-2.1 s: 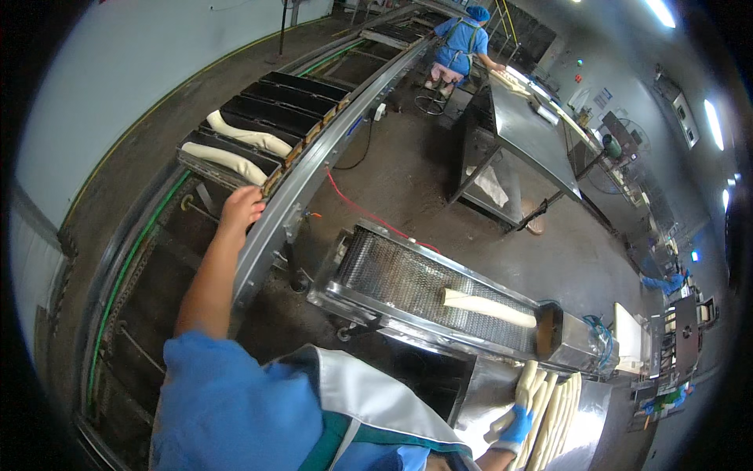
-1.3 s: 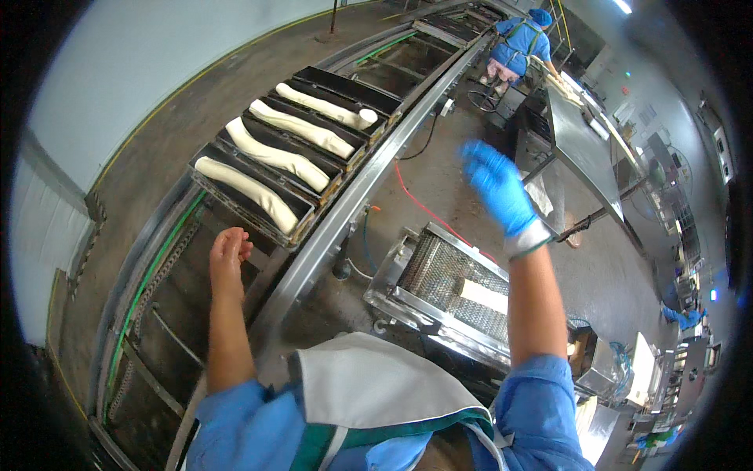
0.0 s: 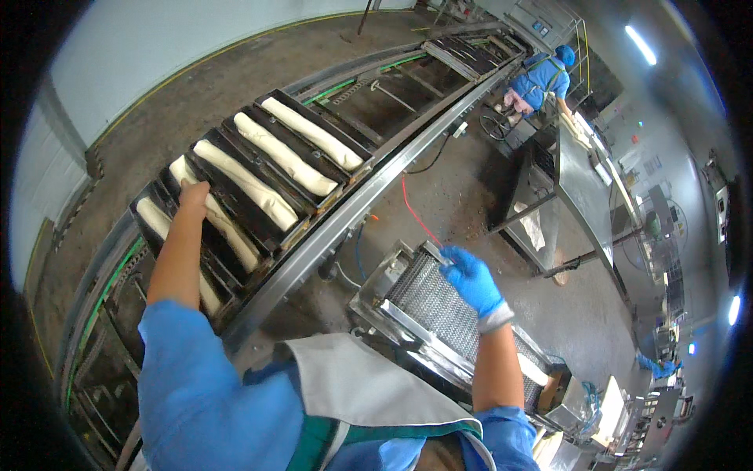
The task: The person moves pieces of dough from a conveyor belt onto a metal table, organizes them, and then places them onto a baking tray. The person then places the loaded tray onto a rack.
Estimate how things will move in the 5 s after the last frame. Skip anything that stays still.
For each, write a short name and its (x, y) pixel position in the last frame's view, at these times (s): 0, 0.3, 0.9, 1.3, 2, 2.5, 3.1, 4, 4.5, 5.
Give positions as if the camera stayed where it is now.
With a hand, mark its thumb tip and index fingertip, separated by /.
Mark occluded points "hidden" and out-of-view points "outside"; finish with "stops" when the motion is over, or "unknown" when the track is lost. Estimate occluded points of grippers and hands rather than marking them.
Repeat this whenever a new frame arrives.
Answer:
pale dough log: (214, 214) (220, 215) (260, 206) hidden hidden hidden hidden hidden hidden hidden
pale dough log: (532, 371) (530, 348) (541, 372) outside outside outside outside (546, 428) (535, 439) (541, 440)
pale dough log: hidden hidden (555, 468) (555, 468) (555, 468) (555, 468) (555, 468) (556, 459) (559, 454) (560, 450)
pale dough log: hidden hidden hidden (595, 378) (595, 378) (595, 378) (595, 378) (523, 296) (560, 323) (534, 437)
left hand: (205, 182)/(184, 180) (213, 170)/(199, 162) (433, 195)/(427, 190) (521, 263)/(515, 259) (550, 314)/(544, 311) (541, 324)/(537, 322) (528, 307)/(523, 305) (469, 278)/(475, 258) (581, 348)/(582, 338) (527, 419)/(525, 412)
right hand: (445, 269)/(443, 254) (498, 337)/(504, 327) (535, 393)/(543, 389) outside outside outside outside (550, 450)/(557, 459) (522, 464)/(541, 455) outside/(535, 467)

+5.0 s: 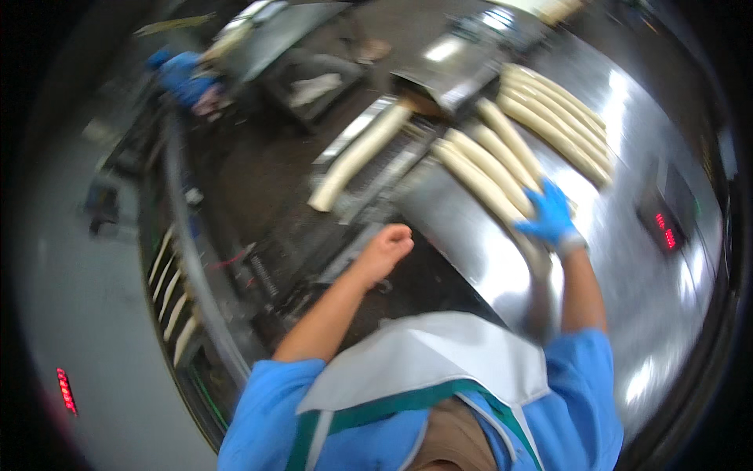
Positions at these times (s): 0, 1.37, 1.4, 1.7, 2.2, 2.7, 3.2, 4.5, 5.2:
pale dough log: (494, 174) (497, 157) (490, 161) (474, 175) (476, 192) stops
pale dough log: (508, 162) (506, 142) (499, 145) (491, 169) (491, 179) stops
pale dough log: (519, 147) (517, 133) (510, 135) (509, 163) (510, 175) stops
pale dough log: (482, 188) (482, 188) (482, 188) (468, 202) (462, 210) stops
pale dough log: (359, 155) (314, 201) (309, 206) (295, 215) (328, 138) (561, 167) stops
pale dough log: hidden (389, 126) (389, 126) (389, 126) (389, 126) (389, 126) (389, 126) (278, 239) (437, 79)
left hand: (410, 242)/(410, 234) (286, 257)/(271, 247) (286, 258)/(272, 251) (275, 262)/(263, 260) (289, 152)/(294, 141) (415, 128)/(424, 126) (295, 276)/(300, 275) (273, 275)/(259, 274) (312, 58)/(359, 35)
right hand: (519, 225)/(531, 189) (498, 150)/(514, 123) (491, 151)/(510, 122) (466, 179)/(484, 138) (490, 245)/(508, 191) (484, 242)/(504, 193) (488, 243)/(512, 192) (485, 238)/(509, 191) (483, 236)/(506, 192)

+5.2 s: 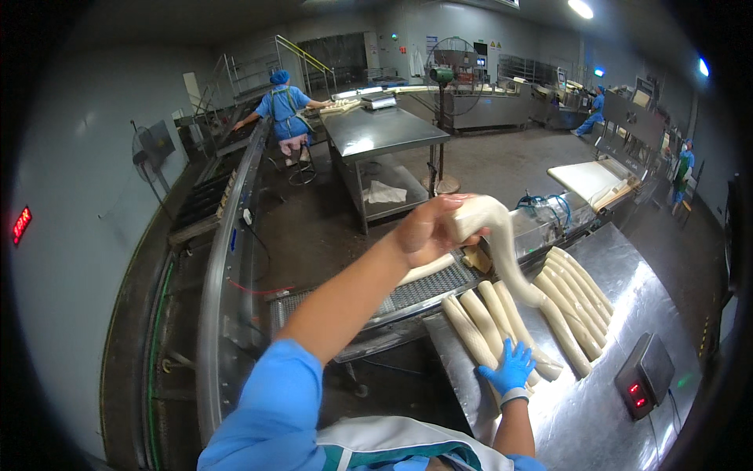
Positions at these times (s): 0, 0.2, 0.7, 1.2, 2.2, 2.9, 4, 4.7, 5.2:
pale dough log: (488, 330) (488, 330) (488, 330) (488, 330) (495, 336) (223, 254) (155, 320) stops
pale dough log: (504, 325) (504, 325) (504, 325) (507, 335) (509, 331) (248, 238) (155, 297) stops
pale dough log: (519, 329) (519, 329) (519, 329) (518, 328) (523, 329) (261, 219) (157, 277) stops
pale dough log: (472, 338) (472, 338) (472, 338) (472, 338) (482, 338) (200, 263) (150, 348) stops
pale dough log: (504, 241) (535, 304) (546, 325) stops
pale dough log: (426, 270) (426, 270) (368, 290) (391, 308) (470, 343) (179, 273) (150, 372) stops
pale dough log: hidden hidden (453, 269) (453, 269) (453, 269) (453, 269) (344, 319) (523, 328) hidden
left hand: (458, 201)/(481, 196) (463, 233)/(462, 221) (326, 316)/(318, 293) (390, 309)/(391, 305) (493, 362)/(502, 364) (206, 264)/(227, 253) (192, 343)/(191, 338) (242, 312)/(245, 310) (221, 333)/(223, 330)
right hand: (481, 371)/(512, 341) (480, 370)/(511, 341) (491, 364)/(510, 345) (527, 357)/(539, 350) (535, 365)/(522, 364) (279, 211)/(279, 203) (288, 345)/(288, 334) (531, 367)/(524, 364) (371, 317)/(373, 310)

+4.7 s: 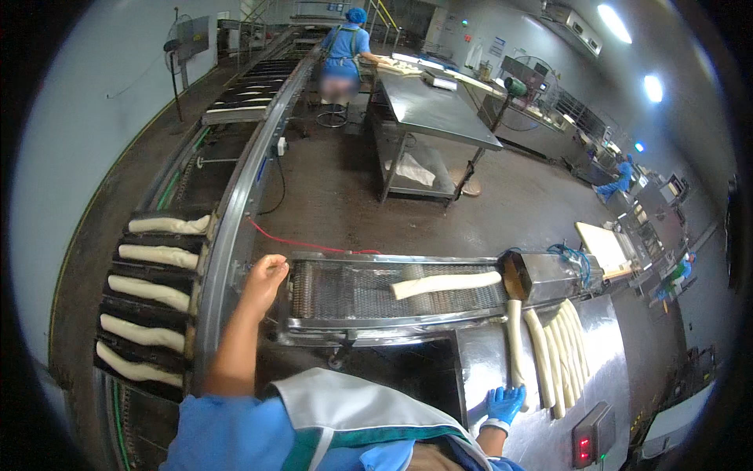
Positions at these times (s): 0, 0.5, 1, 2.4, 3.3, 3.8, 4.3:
pale dough log: (555, 367) (555, 367) (555, 367) (555, 367) (557, 355) (538, 355) (555, 372)
pale dough log: (542, 357) (542, 357) (542, 357) (542, 357) (542, 357) (526, 355) (531, 361)
pale dough log: (515, 351) hidden hidden (550, 373) stops
pale dough log: (447, 283) (447, 283) (365, 307) (543, 382) (535, 375) stops
pale dough log: hidden (484, 298) (484, 298) (484, 298) (484, 298) (372, 297) (367, 289)
pale dough log: (559, 359) (559, 359) (559, 359) (559, 359) (567, 355) (550, 353) (571, 376)
pale dough log: (561, 350) (561, 350) (561, 350) (561, 350) (573, 352) (561, 348) (573, 368)
left hand: (285, 265)/(285, 261) (252, 283)/(252, 278) (185, 333)/(187, 325) (363, 337)/(362, 330) (351, 349)/(347, 339) (323, 307)/(315, 279) (308, 295)/(298, 283)
right hand: (524, 389)/(517, 384) (410, 302)/(411, 295) (343, 313)/(346, 299) (533, 417)/(541, 418) (553, 372)/(576, 362) (537, 376)/(554, 363) (520, 403)/(532, 391)

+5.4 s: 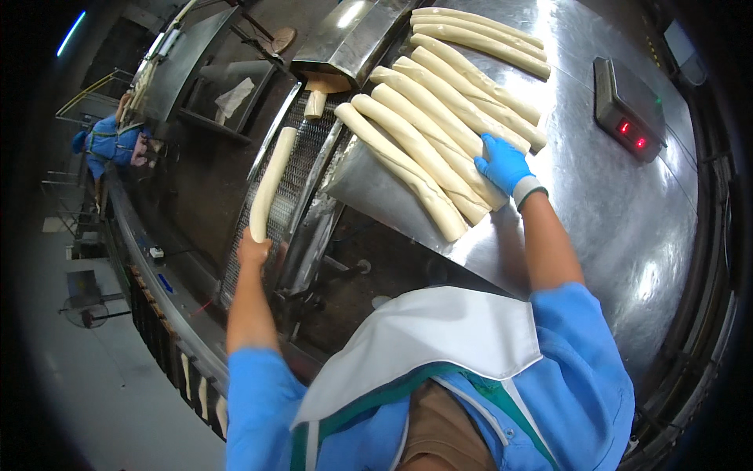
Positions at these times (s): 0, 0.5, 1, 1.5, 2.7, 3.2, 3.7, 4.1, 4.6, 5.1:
pale dough log: (439, 118) (438, 115) (443, 131) (323, 185) (198, 373) stops
pale dough log: (435, 141) (435, 141) (423, 151) (309, 216) (212, 388) stops
pale dough log: (420, 153) (420, 153) (413, 160) (307, 224) (229, 397) (229, 397) (229, 397) (238, 403) (254, 422) hidden
pale dough log: (401, 168) (401, 168) (405, 158) (319, 213) (262, 397) (264, 403) (272, 406) (268, 420) (268, 420) hidden
pale dough log: (271, 184) (379, 183) (389, 173) (328, 212) (259, 428) (236, 431) (236, 431) (236, 431) (236, 431) hidden
pale dough log: (315, 104) (315, 104) (315, 104) (315, 104) (305, 165) (275, 196) (348, 88) (403, 85) stops
pale dough log: hidden hidden hidden hidden (234, 243) (234, 243) (234, 243) (234, 243) (201, 220) (211, 227)
left hand: (268, 242)/(251, 229) (400, 202)/(405, 194) (415, 179)/(433, 169) (279, 222)/(301, 189) (273, 415)/(283, 423) (254, 408)/(257, 417) (260, 405)/(266, 412) (255, 394)/(259, 390) (267, 409)/(268, 417) (212, 344)/(212, 342)
right hand: (480, 158)/(487, 139) (466, 137)/(463, 141) (469, 158)/(453, 159) (341, 151)/(337, 144) (271, 241)/(264, 233) (252, 259)/(247, 252) (294, 124)/(295, 124) (266, 144)/(267, 147) (249, 208)/(243, 207) (281, 200)/(281, 180)

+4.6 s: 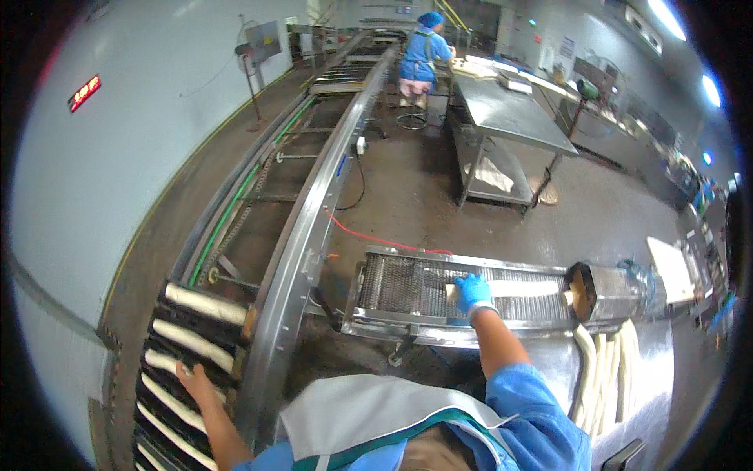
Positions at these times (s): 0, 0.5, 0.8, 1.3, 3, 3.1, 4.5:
pale dough log: (504, 288) (519, 323) (550, 403) (567, 424) (578, 413) (578, 413) hidden
pale dough log: (568, 298) (568, 298) (568, 298) (568, 298) (568, 298) (568, 298) (564, 349)
left hand: (198, 365)/(180, 358) (277, 283)/(274, 275) (366, 288)/(364, 280) (413, 313)/(409, 304) (354, 326)/(354, 321) (353, 324)/(353, 320) (292, 306)/(294, 305)
right hand: (462, 294)/(459, 284) (519, 362)/(529, 350) (530, 450)/(539, 452) (541, 423)/(557, 410) (551, 343)/(562, 334) (535, 340)/(546, 328) (590, 382)/(590, 372)

